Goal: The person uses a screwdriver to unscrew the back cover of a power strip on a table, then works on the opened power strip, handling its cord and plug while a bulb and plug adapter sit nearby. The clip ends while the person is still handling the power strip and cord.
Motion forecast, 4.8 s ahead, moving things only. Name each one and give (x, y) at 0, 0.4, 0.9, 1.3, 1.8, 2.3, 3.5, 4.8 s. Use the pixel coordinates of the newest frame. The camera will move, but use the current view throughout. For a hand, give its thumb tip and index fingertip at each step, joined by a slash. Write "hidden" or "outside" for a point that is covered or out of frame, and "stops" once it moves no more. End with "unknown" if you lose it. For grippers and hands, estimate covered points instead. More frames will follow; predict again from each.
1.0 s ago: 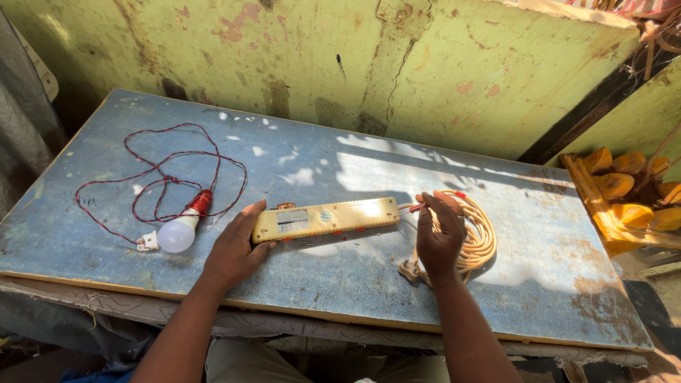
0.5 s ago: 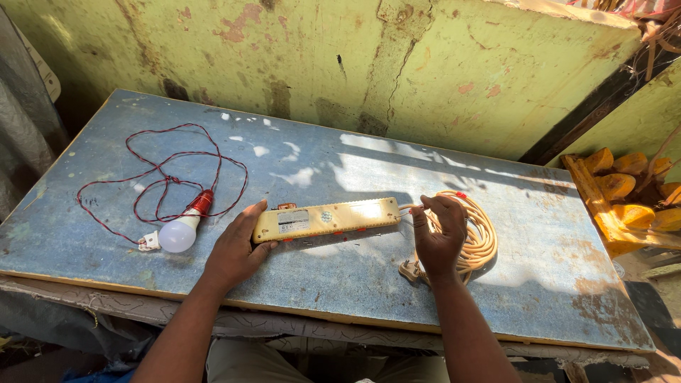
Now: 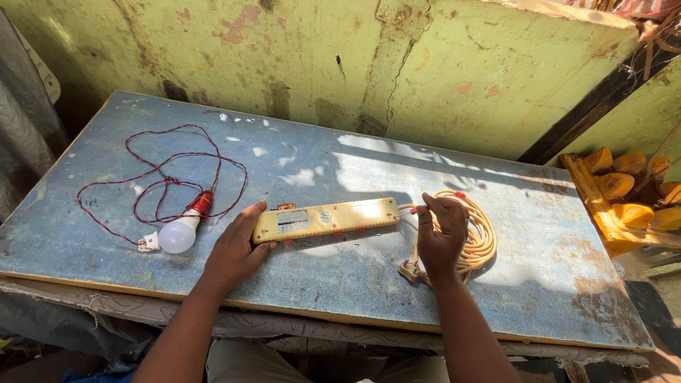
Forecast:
red-handled screwdriver: (415, 210) (415, 210) (415, 210) (415, 210) (415, 210) (422, 213) (420, 216) (433, 203)
left hand: (275, 245)/(263, 202) (276, 245)/(263, 202) (275, 244)/(263, 201) (276, 244)/(264, 202) (275, 245)/(262, 200) (273, 247)/(266, 213) (255, 242)/(269, 237) (256, 236)/(257, 207)
right hand: (419, 207)/(423, 197) (419, 209)/(423, 200) (420, 208)/(423, 198) (419, 209)/(421, 202) (416, 208)/(423, 196) (428, 210)/(432, 203) (417, 223)/(428, 218) (446, 213)/(458, 208)

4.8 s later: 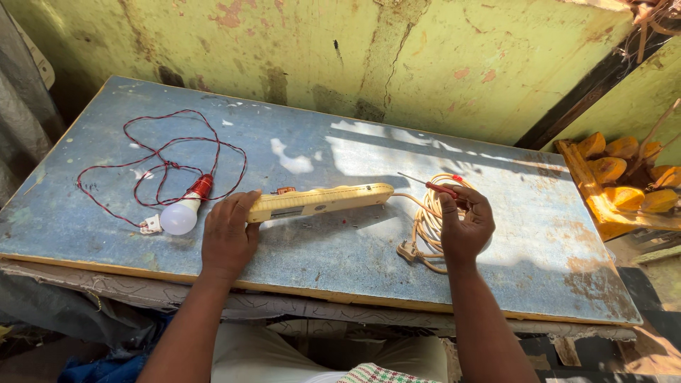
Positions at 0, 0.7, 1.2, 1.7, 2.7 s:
red-handled screwdriver: (430, 185) (418, 199) (408, 193) (404, 189) (397, 179)
left hand: (256, 220)/(257, 191) (257, 241)/(251, 201) stops
right hand: (443, 195)/(454, 189) (427, 202)/(430, 196) (414, 193)/(419, 187) (407, 189)/(411, 183) (397, 176)/(397, 168)

